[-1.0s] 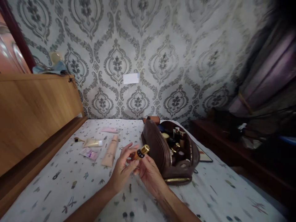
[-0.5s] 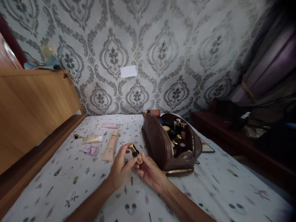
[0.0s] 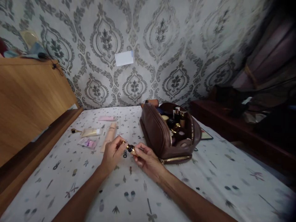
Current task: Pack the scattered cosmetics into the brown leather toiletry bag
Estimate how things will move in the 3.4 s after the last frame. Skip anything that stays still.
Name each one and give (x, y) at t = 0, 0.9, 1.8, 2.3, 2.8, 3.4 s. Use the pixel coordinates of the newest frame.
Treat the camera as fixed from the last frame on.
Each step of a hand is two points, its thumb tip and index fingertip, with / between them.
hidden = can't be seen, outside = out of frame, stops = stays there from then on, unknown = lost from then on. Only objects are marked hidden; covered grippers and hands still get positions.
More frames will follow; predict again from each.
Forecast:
left hand: (126, 141)/(124, 148) (126, 140)/(127, 143) (126, 141)/(127, 138) (126, 141)/(127, 138) (128, 144)/(129, 145) (139, 157)/(140, 152)
right hand: (135, 148)/(137, 150) (136, 150)/(137, 145) (137, 147)/(137, 146) (139, 144)/(136, 148) (139, 143)/(135, 153) (140, 141)/(133, 157)

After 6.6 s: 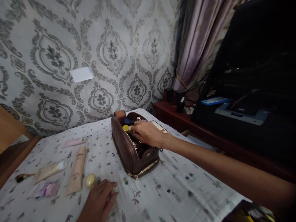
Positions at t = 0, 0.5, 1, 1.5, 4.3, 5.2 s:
left hand: (115, 194)/(118, 186) (115, 196)/(119, 189) (116, 196)/(119, 191) (116, 196)/(119, 192) (69, 159)/(73, 158) (72, 151)/(77, 146)

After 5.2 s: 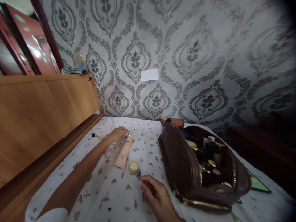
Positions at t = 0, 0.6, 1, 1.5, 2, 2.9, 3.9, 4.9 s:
gold-handled makeup brush: (95, 136) (93, 136) (102, 134) (149, 175) (151, 175) (219, 146) (224, 159) hidden
left hand: (123, 135)/(126, 133) (93, 138)/(94, 137) (105, 136)/(102, 137) (146, 177)/(148, 173) (144, 171)/(144, 169) (224, 144)/(214, 146) (227, 160)/(222, 156) (238, 160)/(232, 157)
right hand: (141, 183)/(138, 184) (140, 184)/(137, 186) (141, 185)/(138, 184) (157, 173)/(148, 184) (159, 172)/(149, 184) (160, 176)/(147, 185) (159, 179)/(146, 186) (158, 179)/(146, 187)

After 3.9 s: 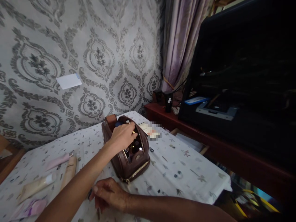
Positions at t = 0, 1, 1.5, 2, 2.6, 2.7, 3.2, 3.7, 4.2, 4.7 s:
small round jar with pale yellow lid: (81, 191) (81, 191) (81, 191) (81, 191) (81, 191) (81, 191) (83, 179) (78, 182) (77, 186) (79, 186)
large peach cosmetic tube: (68, 173) (68, 173) (68, 173) (68, 173) (67, 182) (65, 183) (61, 190) stops
right hand: (94, 187)/(91, 202) (92, 189)/(91, 203) (87, 189)/(88, 202) (87, 189)/(90, 202) (84, 205)/(82, 201) (83, 199)/(79, 193) (77, 184)/(80, 175) (73, 189)/(79, 177) (72, 195)/(77, 180) (76, 184)/(81, 182)

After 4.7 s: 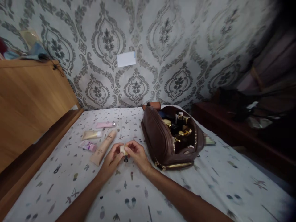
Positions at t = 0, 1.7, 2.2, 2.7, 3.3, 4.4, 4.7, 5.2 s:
small round jar with pale yellow lid: (123, 149) hidden hidden (163, 117) stops
large peach cosmetic tube: (103, 147) (103, 147) (103, 147) (103, 147) (103, 147) (108, 138) (118, 149) (120, 152)
right hand: (124, 147)/(125, 147) (164, 116)/(159, 113) (166, 119)/(165, 116) (164, 141)/(164, 139) (157, 168)/(154, 163) (126, 167)/(125, 166) (133, 162)/(126, 158) (133, 179)/(127, 167)

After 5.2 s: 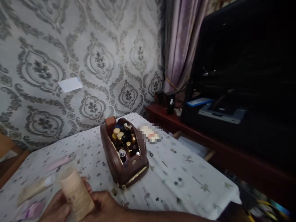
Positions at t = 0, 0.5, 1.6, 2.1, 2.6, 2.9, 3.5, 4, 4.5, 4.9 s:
large peach cosmetic tube: (76, 194) (79, 188) (98, 221) (115, 205) (102, 193) (94, 195) (82, 189) (81, 191) (79, 196) (75, 201)
left hand: (70, 200)/(78, 185) (81, 197)/(85, 183) outside/(100, 213) (96, 197)/(103, 188) (76, 179)/(85, 196) (69, 178)/(82, 189) (67, 180)/(70, 175) (66, 182)/(68, 176) (60, 180)/(65, 182) (56, 186)/(65, 177)
right hand: outside/(79, 214) outside/(79, 208) outside/(99, 205) (128, 214)/(125, 190) (112, 204)/(113, 182) (101, 216)/(101, 190) (90, 197)/(91, 192) (90, 200)/(91, 194) (90, 212)/(93, 190) (89, 216)/(88, 198)

